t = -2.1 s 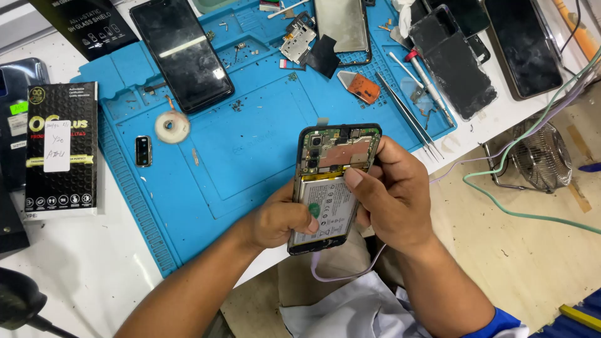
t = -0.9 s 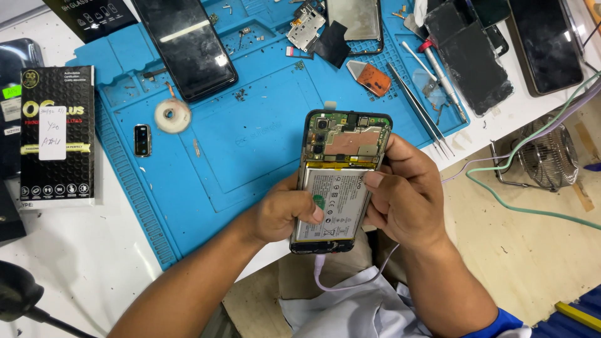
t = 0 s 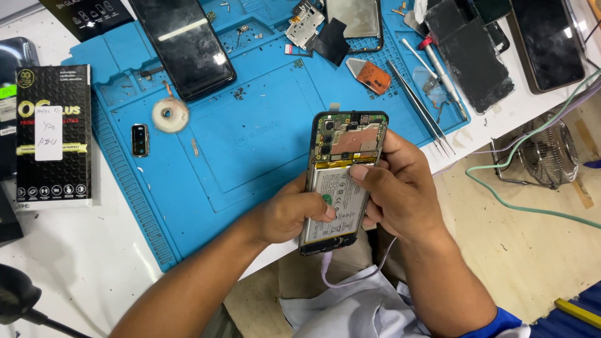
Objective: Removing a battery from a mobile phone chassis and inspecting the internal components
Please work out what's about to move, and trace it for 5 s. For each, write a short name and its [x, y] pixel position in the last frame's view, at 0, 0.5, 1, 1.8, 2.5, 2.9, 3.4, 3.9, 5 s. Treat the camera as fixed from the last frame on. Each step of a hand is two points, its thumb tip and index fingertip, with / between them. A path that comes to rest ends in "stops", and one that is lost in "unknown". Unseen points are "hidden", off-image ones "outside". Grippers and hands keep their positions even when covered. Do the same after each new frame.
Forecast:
black smartphone with exposed battery: [341, 182] [350, 188] [356, 191] [353, 188] [351, 194] [344, 190] [301, 146] [338, 126] [312, 124]
lilac charging cable: [326, 263] [325, 256] [328, 253] [331, 258] [334, 263] [335, 267] [437, 197] [388, 226] [354, 204]
left hand: [337, 219]/[368, 189] [349, 229]/[379, 206] [346, 227]/[375, 202] [340, 223]/[371, 198] [338, 226]/[372, 193] [331, 214]/[362, 178] [298, 144]/[322, 110] [313, 137]/[331, 119] [311, 128]/[322, 104]
right hand: [356, 171]/[341, 147] [358, 184]/[353, 163] [357, 191]/[360, 171] [354, 183]/[356, 163] [358, 179]/[358, 163] [364, 177]/[363, 145] [320, 206]/[329, 173] [381, 183]/[362, 167] [349, 200]/[343, 188]

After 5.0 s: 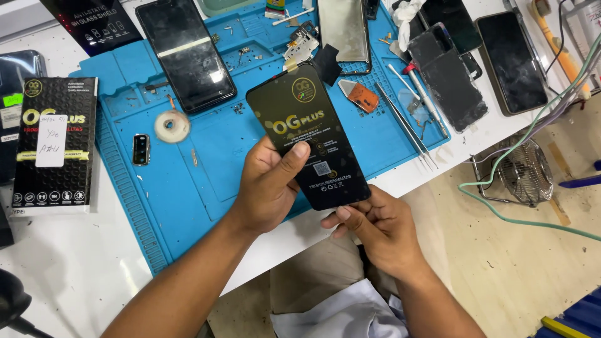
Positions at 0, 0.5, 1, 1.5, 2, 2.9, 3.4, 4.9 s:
black smartphone with exposed battery: [308, 138] [298, 139] [274, 126] [320, 179] [304, 160] [286, 153] [284, 151] [294, 159]
lilac charging cable: [346, 213] [337, 211] [339, 218] [376, 204] [361, 202] [348, 218] [334, 215] [340, 236]
left hand: [308, 140]/[318, 120] [296, 138]/[298, 113] [261, 123]/[266, 100] [321, 168]/[329, 153] [298, 134]/[307, 123] [260, 114]/[270, 102] [255, 110]/[269, 114] [279, 122]/[280, 122]
right hand: [342, 210]/[336, 198] [337, 210]/[335, 211] [342, 215]/[335, 207] [359, 206]/[353, 195] [342, 207]/[345, 189] [355, 223]/[348, 200] [337, 218]/[336, 210] [342, 228]/[346, 205]

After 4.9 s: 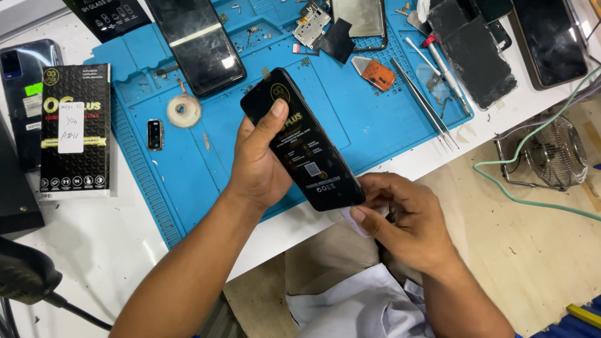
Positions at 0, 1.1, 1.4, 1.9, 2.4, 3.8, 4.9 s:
black smartphone with exposed battery: [303, 141] [290, 174] [285, 184] [290, 178] [298, 153] [304, 151] [308, 148]
lilac charging cable: [352, 219] [401, 197] [412, 196] [403, 198] [342, 231] [341, 227] [354, 222]
left hand: [287, 101]/[287, 102] [267, 135]/[276, 131] [250, 149]/[272, 143] [265, 160]/[271, 139] [299, 120]/[299, 122] [309, 124]/[304, 113] [297, 116]/[293, 117]
right hand: [354, 211]/[358, 187] [314, 249]/[324, 222] [305, 259]/[315, 234] [317, 246]/[330, 223] [342, 212]/[346, 191] [355, 167]/[346, 164] [359, 179]/[346, 181]

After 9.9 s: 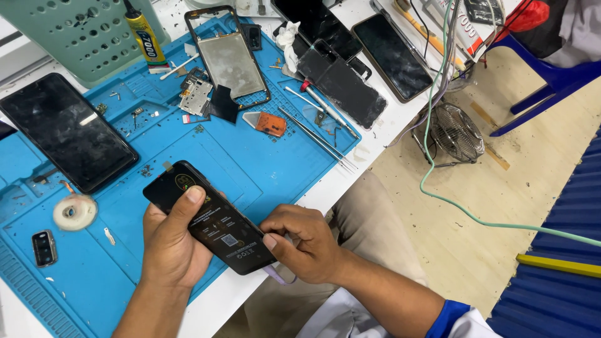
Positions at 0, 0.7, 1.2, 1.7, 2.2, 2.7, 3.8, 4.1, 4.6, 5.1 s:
black smartphone with exposed battery: [211, 217] [211, 216] [197, 211] [200, 210] [201, 209] [200, 207] [203, 204] stops
lilac charging cable: [274, 274] [274, 273] [266, 264] [266, 266] [264, 267] [264, 264] [284, 267] [276, 259] [285, 264] [285, 264]
left hand: [200, 189]/[199, 187] [199, 189]/[195, 185] [181, 180]/[175, 177] [183, 183]/[176, 182] [184, 179]/[179, 174] [183, 175]/[182, 171] [177, 178]/[174, 164] [177, 177]/[173, 161] [177, 178]/[172, 161] [178, 178]/[180, 169]
right hand: [267, 233]/[259, 236] [266, 233]/[257, 234] [259, 237]/[254, 225] [260, 234]/[255, 224] [257, 237]/[253, 223] [258, 231]/[252, 221] [259, 250]/[249, 213] [262, 247]/[251, 212] stops

